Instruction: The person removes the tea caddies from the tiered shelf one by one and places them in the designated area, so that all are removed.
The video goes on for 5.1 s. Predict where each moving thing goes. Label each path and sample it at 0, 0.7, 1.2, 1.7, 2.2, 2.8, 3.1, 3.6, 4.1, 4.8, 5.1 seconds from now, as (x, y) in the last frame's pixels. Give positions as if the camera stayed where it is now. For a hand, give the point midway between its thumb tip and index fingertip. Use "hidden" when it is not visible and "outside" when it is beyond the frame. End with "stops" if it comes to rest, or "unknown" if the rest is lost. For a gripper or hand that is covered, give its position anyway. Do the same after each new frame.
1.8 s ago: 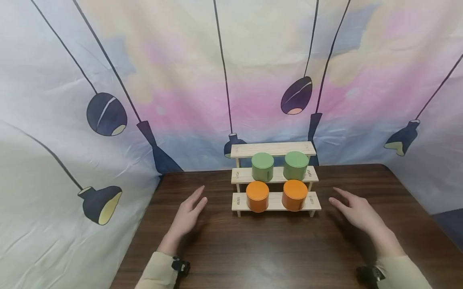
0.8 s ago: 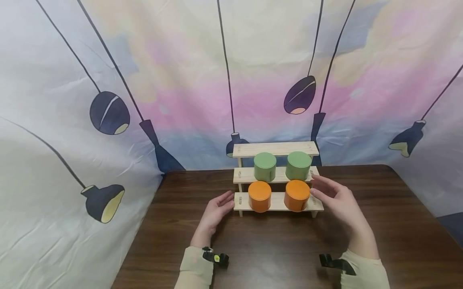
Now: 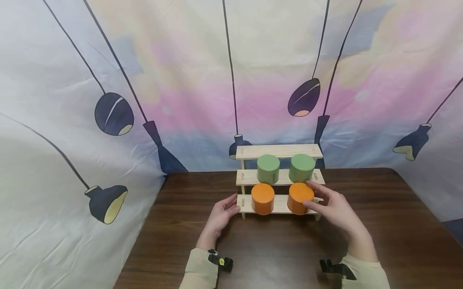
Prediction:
orange tea caddy: (300, 197) (300, 198) (301, 198) (300, 198) (301, 198) (302, 197) (309, 196) (333, 193) (344, 193) (339, 200) (338, 201)
right hand: (300, 192) (298, 195) (298, 194) (296, 195) (297, 195) (298, 194) (305, 193) (331, 189) (343, 189) (336, 197) (335, 198)

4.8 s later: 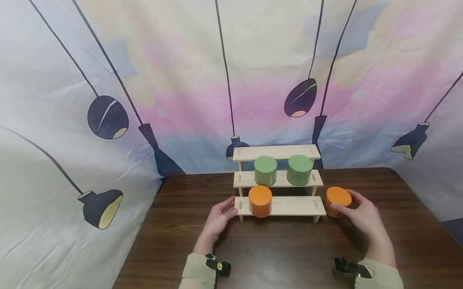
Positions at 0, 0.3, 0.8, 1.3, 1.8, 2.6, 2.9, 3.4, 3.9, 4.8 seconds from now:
right hand: (334, 198) (333, 199) (335, 199) (338, 183) (286, 184) (256, 198) stops

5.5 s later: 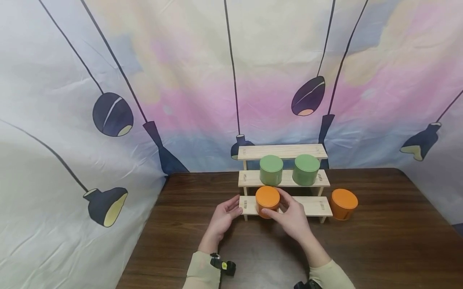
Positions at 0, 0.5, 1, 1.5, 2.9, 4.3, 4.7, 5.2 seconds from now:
orange tea caddy: (268, 201) (278, 198) (297, 191) (314, 188) (379, 190) (371, 207) stops
right hand: (263, 198) (273, 194) (293, 185) (310, 182) (380, 187) (372, 203) stops

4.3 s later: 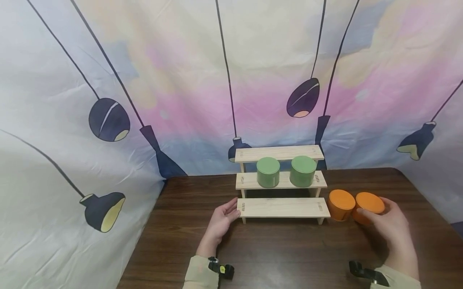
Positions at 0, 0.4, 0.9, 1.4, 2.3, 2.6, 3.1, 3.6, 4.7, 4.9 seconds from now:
right hand: (370, 203) (370, 203) (369, 202) (369, 203) (370, 201) (370, 199) (372, 186) (318, 168) (299, 165) (300, 165)

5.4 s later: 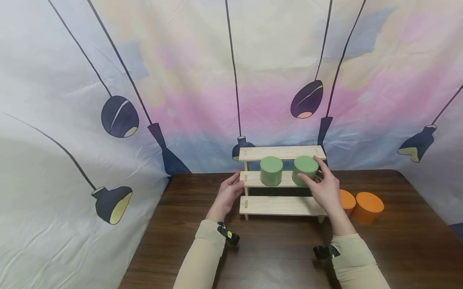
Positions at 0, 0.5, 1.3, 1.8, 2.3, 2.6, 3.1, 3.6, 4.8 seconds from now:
green tea caddy: (305, 170) (305, 170) (305, 170) (306, 171) (310, 175) (318, 183) (351, 191) (392, 191) (400, 206)
right hand: (302, 165) (302, 165) (302, 165) (303, 166) (308, 169) (315, 177) (349, 187) (391, 185) (404, 199)

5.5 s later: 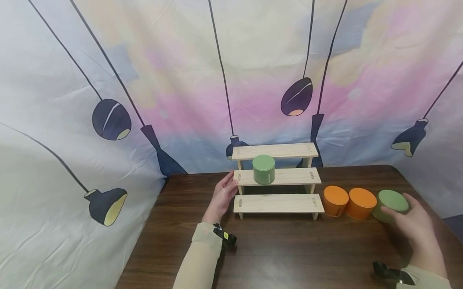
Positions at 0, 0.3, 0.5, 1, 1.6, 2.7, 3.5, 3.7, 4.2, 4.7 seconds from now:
right hand: (394, 199) (393, 199) (392, 198) (390, 198) (390, 198) (397, 188) (321, 175) (289, 179) (269, 172) (263, 170)

